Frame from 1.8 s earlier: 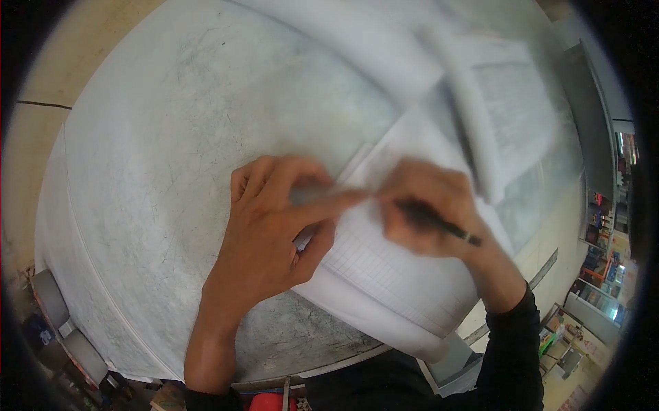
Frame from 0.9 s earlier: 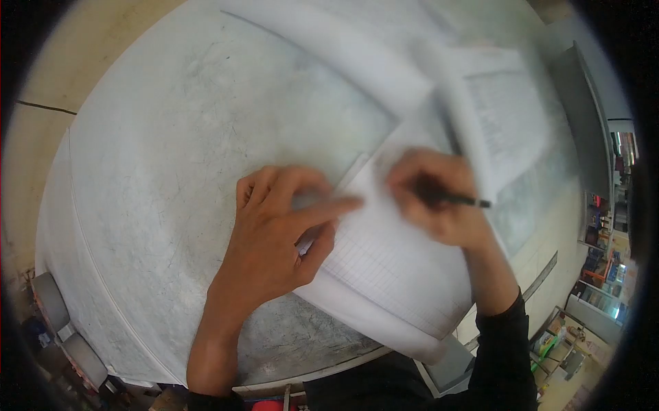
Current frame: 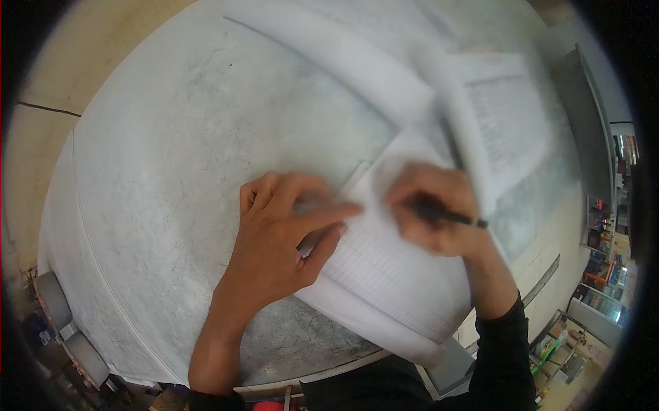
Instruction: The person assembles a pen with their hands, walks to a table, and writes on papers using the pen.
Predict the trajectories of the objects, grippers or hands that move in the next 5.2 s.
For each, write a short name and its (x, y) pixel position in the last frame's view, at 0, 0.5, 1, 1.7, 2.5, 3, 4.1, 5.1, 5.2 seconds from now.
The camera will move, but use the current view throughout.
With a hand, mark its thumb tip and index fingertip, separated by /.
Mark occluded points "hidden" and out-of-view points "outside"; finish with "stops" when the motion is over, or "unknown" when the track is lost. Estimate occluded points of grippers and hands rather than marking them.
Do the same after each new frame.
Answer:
black pen: (447, 214) (450, 213) (456, 200) (446, 208) (441, 207) (444, 210) (409, 263) (390, 276) (391, 276)
right hand: (396, 213)/(396, 207) (398, 212)/(400, 205) (405, 190)/(407, 185) (404, 207)/(409, 196) (403, 207)/(407, 198) (402, 204)/(406, 196) (364, 262)/(364, 256) (355, 273)/(352, 267) (354, 271)/(354, 264)

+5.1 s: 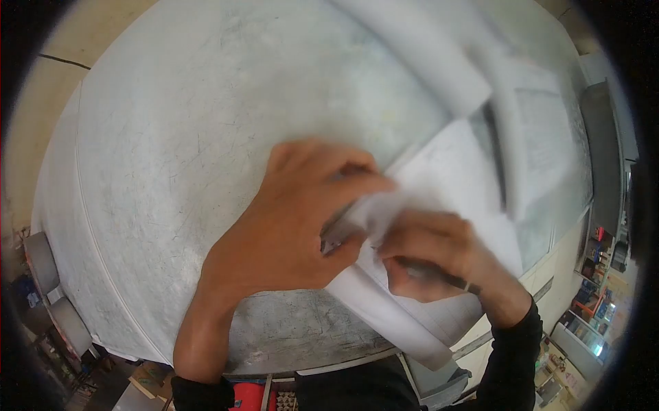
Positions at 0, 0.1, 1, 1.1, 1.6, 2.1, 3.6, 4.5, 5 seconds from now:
black pen: (432, 271) (434, 271) (436, 273) (436, 273) (436, 273) (437, 272) (441, 269) (451, 263) (451, 265)
left hand: (344, 238)/(390, 195) (345, 237)/(391, 195) (350, 237)/(392, 192) (351, 237)/(393, 192) (352, 237)/(391, 190) (351, 237)/(389, 191) (351, 237)/(389, 191) (365, 226)/(385, 193) (364, 230)/(386, 196)
right hand: (392, 265)/(394, 257) (392, 262)/(397, 254) (395, 260)/(401, 256) (394, 262)/(401, 256) (398, 262)/(402, 255) (399, 262)/(407, 257) (400, 255)/(406, 251) (407, 252)/(413, 246) (411, 250)/(418, 245)

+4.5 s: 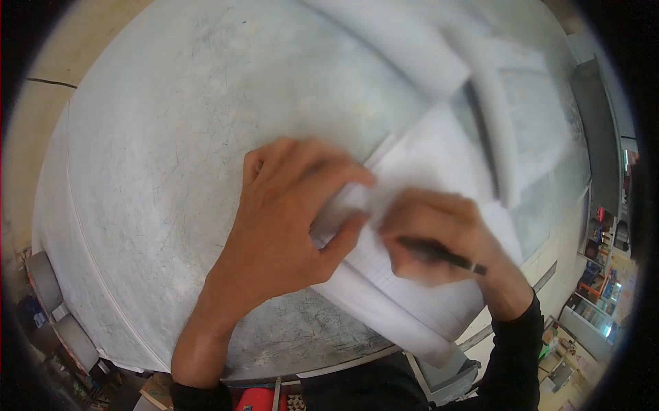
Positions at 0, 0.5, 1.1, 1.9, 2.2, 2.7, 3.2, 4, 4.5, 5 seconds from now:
black pen: (439, 254) (439, 255) (440, 253) (442, 250) (444, 250) (445, 247) (445, 247) (448, 246) (459, 239) (487, 205)
right hand: (392, 245)/(395, 238) (396, 243)/(401, 237) (397, 240)/(403, 235) (400, 238)/(408, 232) (401, 236)/(409, 232) (402, 235)/(409, 230) (400, 232)/(407, 227) (401, 229)/(410, 226) (409, 228)/(417, 225) (437, 184)/(442, 177)

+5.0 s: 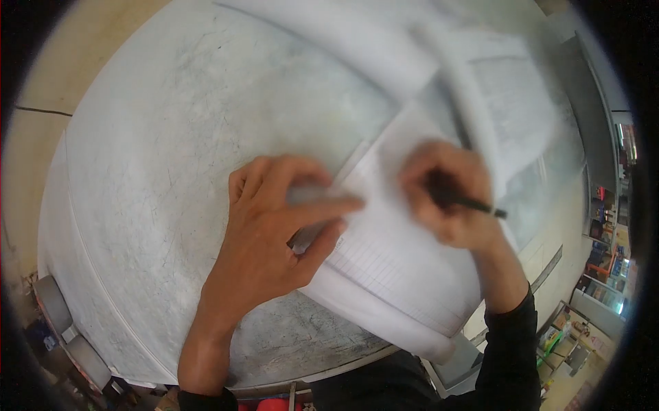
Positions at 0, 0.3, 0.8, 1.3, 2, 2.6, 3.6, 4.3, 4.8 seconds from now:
black pen: (463, 201) (452, 220) (446, 220) (438, 228) stops
right hand: (410, 186)/(413, 178) (399, 220)/(400, 215) (400, 223)/(402, 212) (394, 224)/(401, 216) (388, 230)/(395, 221) (387, 231)/(395, 221) (386, 224)/(391, 217) (392, 226)/(400, 217) (393, 226)/(399, 219)

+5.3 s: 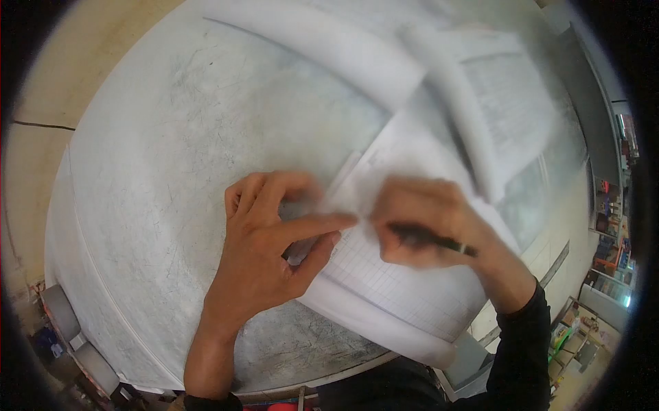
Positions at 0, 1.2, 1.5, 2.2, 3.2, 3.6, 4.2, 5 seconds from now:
black pen: (430, 238) (434, 239) (433, 238) (435, 234) (438, 232) (442, 231) (454, 223) (432, 267)
right hand: (383, 234)/(390, 228) (386, 231)/(393, 225) (385, 230)/(394, 223) (387, 223)/(392, 219) (389, 224)/(397, 220) (391, 220)/(399, 218) (394, 212)/(403, 208) (379, 266)/(383, 262)

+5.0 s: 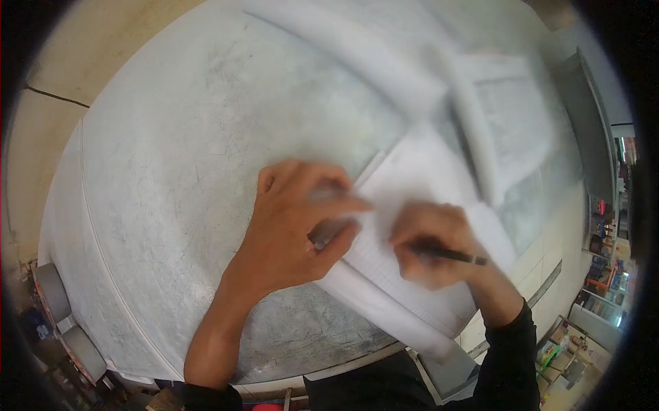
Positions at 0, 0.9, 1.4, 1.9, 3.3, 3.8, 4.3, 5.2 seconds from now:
black pen: (444, 254) (416, 270) (412, 271) (412, 271) (415, 270) (416, 270) (417, 270) (433, 258)
left hand: (348, 233)/(363, 213) (342, 241)/(359, 211) stops
right hand: (398, 252)/(405, 248) (380, 265)/(380, 258) (377, 265)/(384, 258) (376, 267)/(385, 259) (380, 263)/(385, 256) (380, 260)/(386, 253) (381, 262)/(386, 255) (392, 248)/(393, 241)

